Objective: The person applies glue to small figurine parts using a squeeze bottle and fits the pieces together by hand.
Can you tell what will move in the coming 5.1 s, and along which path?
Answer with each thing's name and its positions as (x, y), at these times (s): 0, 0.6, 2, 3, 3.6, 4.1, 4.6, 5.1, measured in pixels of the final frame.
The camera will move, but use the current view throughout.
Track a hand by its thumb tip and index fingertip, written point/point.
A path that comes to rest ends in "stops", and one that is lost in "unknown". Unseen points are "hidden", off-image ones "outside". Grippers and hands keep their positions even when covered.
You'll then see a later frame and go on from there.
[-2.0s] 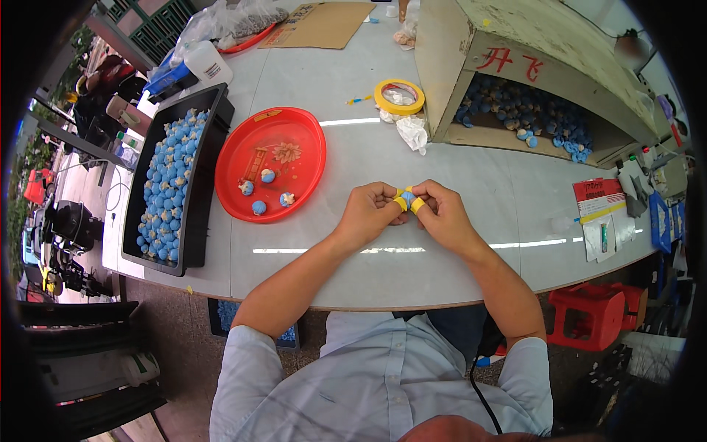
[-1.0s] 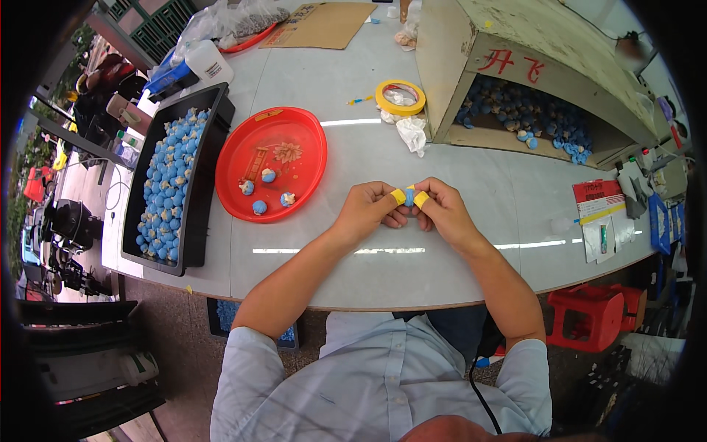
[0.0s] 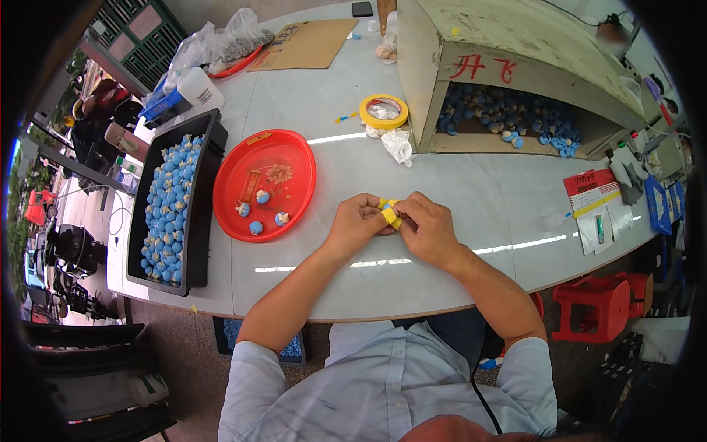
blue-haired figurine head: (393, 210) (314, 181) (231, 205) stops
blue-haired figurine head: hidden hidden hidden (398, 211) (401, 225) (404, 226) (405, 232) (406, 239)
glue squeeze bottle with blue nozzle: (553, 221) (553, 221) (553, 221) (553, 221) (552, 219) (462, 209) (452, 232) (450, 248)
left hand: (390, 209)/(389, 204) (320, 184)/(306, 166) (398, 223)/(393, 199) (399, 213)/(400, 203) (401, 231)/(405, 217) (405, 230)/(409, 219) (406, 237)/(410, 223) (409, 243)/(412, 231)
right hand: (405, 217)/(400, 206) (424, 180)/(432, 164) (478, 127)/(479, 107) (424, 235)/(427, 208) (544, 219)/(562, 214) (453, 218)/(461, 200) (440, 235)/(448, 215) (438, 249)/(445, 235)

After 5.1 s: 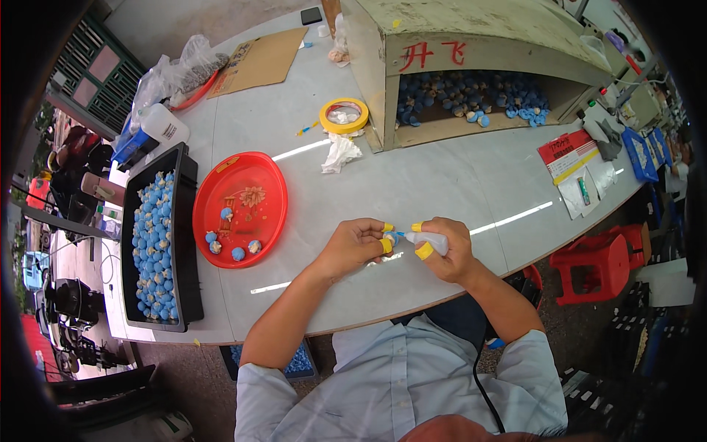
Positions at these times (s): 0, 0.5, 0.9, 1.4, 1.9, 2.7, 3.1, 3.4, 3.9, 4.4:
blue-haired figurine head: (388, 239) (389, 239) (386, 237) (385, 235) stops
glue squeeze bottle with blue nozzle: (431, 241) (426, 244) (426, 250) (427, 249) (425, 249) (436, 246) (436, 246) (431, 247) (436, 244) (467, 208)
left hand: (390, 242)/(392, 229) (391, 242)/(393, 231) (388, 238)/(391, 229) (386, 238)/(389, 229) (384, 236)/(388, 227) (380, 231)/(382, 217) (386, 237)/(385, 219) stops
right hand: (419, 243)/(423, 228) (416, 246)/(418, 232) (414, 252)/(419, 239) (415, 252)/(419, 238) (413, 252)/(418, 239) (419, 247)/(425, 235) (418, 247)/(426, 235) (416, 249)/(422, 237) (419, 246)/(426, 235) (459, 213)/(466, 195)

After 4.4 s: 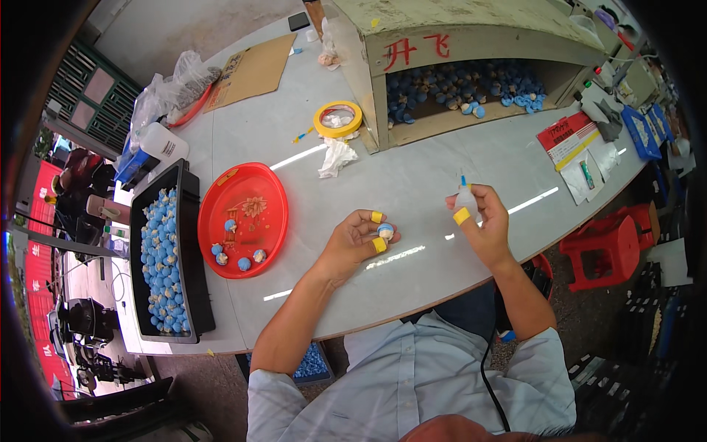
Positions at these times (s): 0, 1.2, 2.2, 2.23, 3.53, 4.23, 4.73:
blue-haired figurine head: (386, 231) (391, 233) (374, 210) (374, 210) (382, 209) (388, 217) (389, 219)
glue squeeze bottle with blue nozzle: (466, 203) (532, 183) stops
small blue figurine hair piece: hidden hidden (395, 194) (391, 198) (385, 205) (390, 214) (391, 216)
left hand: (388, 242)/(385, 221) (393, 237)/(392, 229) (373, 216)/(369, 206) (373, 215)/(369, 206) (371, 213)/(377, 205) (381, 220)/(386, 211) (382, 219)/(387, 212)
right hand: (459, 208)/(466, 190) (525, 188)/(537, 177) (400, 193)/(394, 180) (397, 198)/(391, 184) (391, 208)/(386, 188) (402, 217)/(388, 195) (405, 216)/(389, 194)

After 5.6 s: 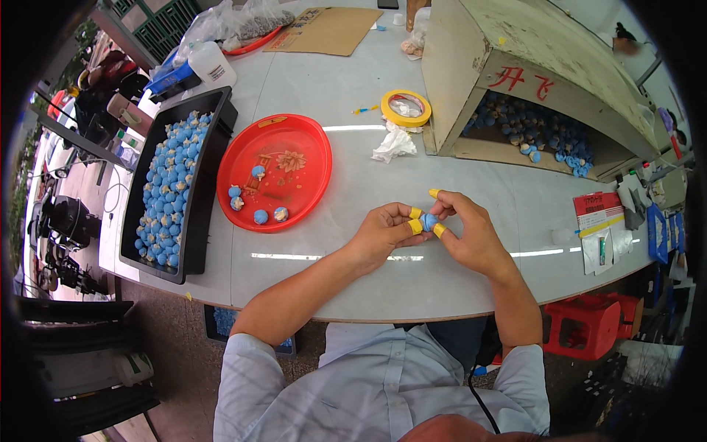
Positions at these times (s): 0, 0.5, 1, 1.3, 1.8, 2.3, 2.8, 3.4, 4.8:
right hand: (445, 227)/(438, 195) (446, 228)/(438, 197) (445, 227)/(438, 195) (442, 226)/(438, 195) (439, 224)/(437, 197) (442, 225)/(439, 202) (439, 225)/(436, 201) (438, 224)/(438, 198) (435, 234)/(433, 212)

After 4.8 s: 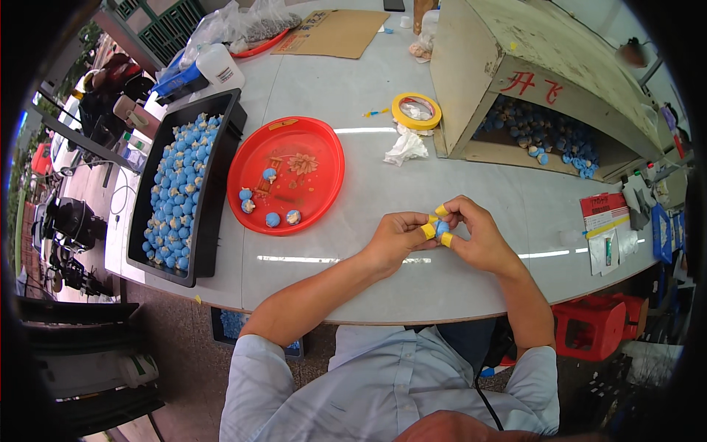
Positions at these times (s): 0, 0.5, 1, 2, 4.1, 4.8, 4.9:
blue-haired figurine head: (440, 229) (438, 221) (438, 222) (439, 227) (425, 220) stops
small blue figurine hair piece: (443, 228) (440, 220) (440, 221) (442, 225) (426, 217) hidden hidden
left hand: (434, 227)/(441, 222) (431, 223)/(438, 218) (430, 220)/(438, 216) (432, 224)/(441, 221) (416, 212)/(419, 215) stops
right hand: (445, 236)/(444, 214) (450, 229)/(447, 206) (449, 235)/(445, 214) (455, 234)/(448, 216) (432, 198)/(436, 221) (428, 203)/(436, 226) (425, 204)/(432, 226)

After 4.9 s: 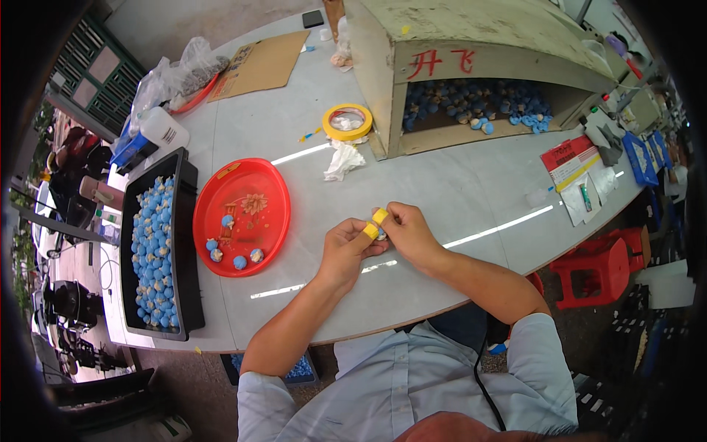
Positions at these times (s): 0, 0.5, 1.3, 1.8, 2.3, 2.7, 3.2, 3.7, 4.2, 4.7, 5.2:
blue-haired figurine head: (380, 231) (375, 229) (375, 231) (371, 230) (380, 226) (381, 224) (383, 228) (385, 230) (372, 210) (375, 216) (376, 223)
small blue figurine hair piece: hidden hidden hidden hidden hidden (382, 221) (379, 216) (376, 212) (374, 207) (376, 215) (377, 222)
left hand: (372, 224)/(376, 227) (368, 223)/(371, 223) (371, 225)/(373, 226) (366, 223)/(368, 225) (371, 220)/(376, 223) (372, 220)/(378, 224) (376, 223)/(380, 224) (380, 225)/(382, 225) (368, 209)/(367, 205) (370, 219)/(372, 211) (371, 228)/(372, 219)
right hand: (377, 210)/(391, 230) (371, 209)/(385, 226) (374, 210)/(385, 227) (371, 210)/(381, 226) (379, 206)/(392, 225) (384, 204)/(396, 221) (380, 210)/(394, 224) (383, 212)/(394, 224) (384, 214)/(380, 208) (385, 214)/(380, 208) (389, 224)/(383, 220)

